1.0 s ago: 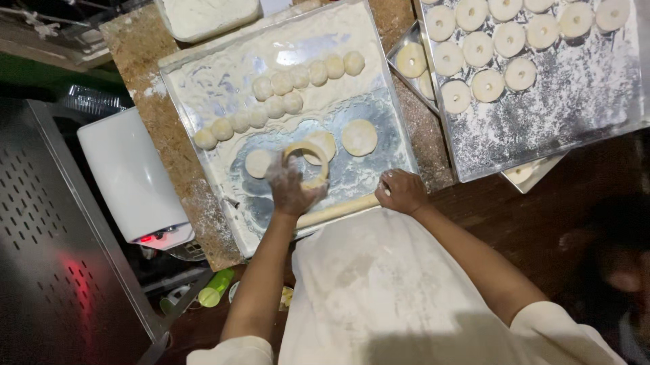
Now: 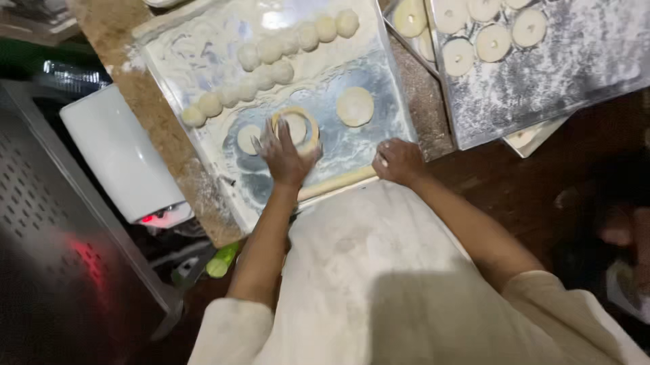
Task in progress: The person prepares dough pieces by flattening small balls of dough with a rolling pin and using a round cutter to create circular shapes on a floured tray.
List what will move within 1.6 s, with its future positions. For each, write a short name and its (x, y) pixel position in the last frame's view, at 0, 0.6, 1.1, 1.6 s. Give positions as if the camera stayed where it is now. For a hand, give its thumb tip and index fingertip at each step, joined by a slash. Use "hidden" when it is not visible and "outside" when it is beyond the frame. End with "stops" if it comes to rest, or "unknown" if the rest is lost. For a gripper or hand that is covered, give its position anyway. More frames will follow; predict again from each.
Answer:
yellow ring cutter: (295, 131) (307, 128) (290, 130) (337, 132)
flattened dough disc: (292, 129) (308, 128) (288, 127) (289, 130)
left hand: (325, 151)/(284, 121) (328, 155)/(302, 122) (317, 148)/(277, 123) (359, 162)/(333, 132)

